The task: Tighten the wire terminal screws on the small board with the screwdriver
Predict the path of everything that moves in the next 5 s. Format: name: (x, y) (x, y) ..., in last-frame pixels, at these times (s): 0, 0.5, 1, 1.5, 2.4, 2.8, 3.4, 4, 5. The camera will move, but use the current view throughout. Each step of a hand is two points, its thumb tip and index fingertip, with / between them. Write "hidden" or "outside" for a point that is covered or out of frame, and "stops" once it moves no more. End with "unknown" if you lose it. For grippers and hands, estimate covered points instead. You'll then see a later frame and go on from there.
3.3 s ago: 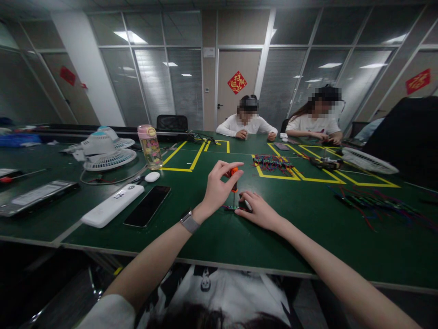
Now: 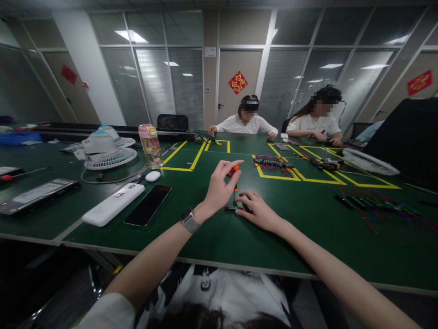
left hand: (239, 171)/(245, 162) (238, 171)/(245, 162) (237, 170)/(245, 161) (235, 170)/(245, 161) (233, 169)/(240, 160) (232, 168)/(238, 160) (230, 168)/(237, 159) (227, 167)/(233, 159) (231, 169)/(236, 159)
right hand: (237, 211)/(234, 202) (235, 212)/(233, 207) (235, 211)/(234, 210) (236, 211)/(240, 209) (237, 210)/(237, 198) (238, 209)/(240, 201) (240, 207)/(237, 199) (241, 208)/(236, 202) (248, 198)/(250, 206)

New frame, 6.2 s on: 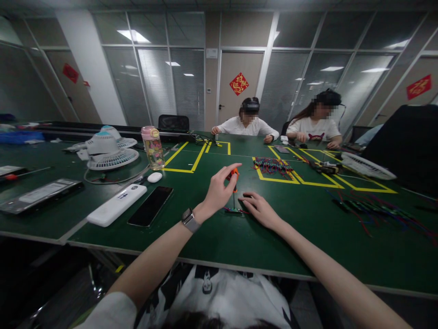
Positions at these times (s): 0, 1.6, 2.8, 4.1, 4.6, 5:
orange-handled screwdriver: (234, 186) (246, 183) (238, 183) (239, 183) (236, 183) (239, 181)
left hand: (236, 175)/(242, 165) (251, 180)/(258, 176) unknown
right hand: (244, 201)/(238, 200) (234, 211)/(233, 211) (230, 186)/(231, 189) (230, 186)/(232, 189) (228, 186)/(230, 189) (234, 180)/(233, 182)

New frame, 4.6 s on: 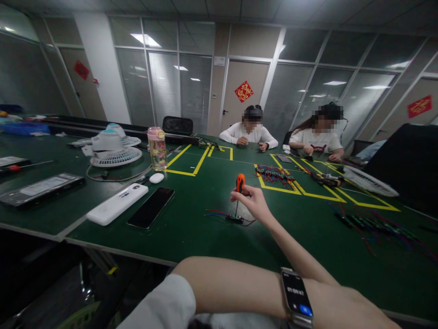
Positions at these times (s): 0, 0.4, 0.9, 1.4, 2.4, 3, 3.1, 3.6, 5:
right hand: (232, 192)/(232, 195) (237, 187)/(236, 189) (234, 195)/(235, 199) (236, 221)/(236, 220) (237, 220)/(238, 219) stops

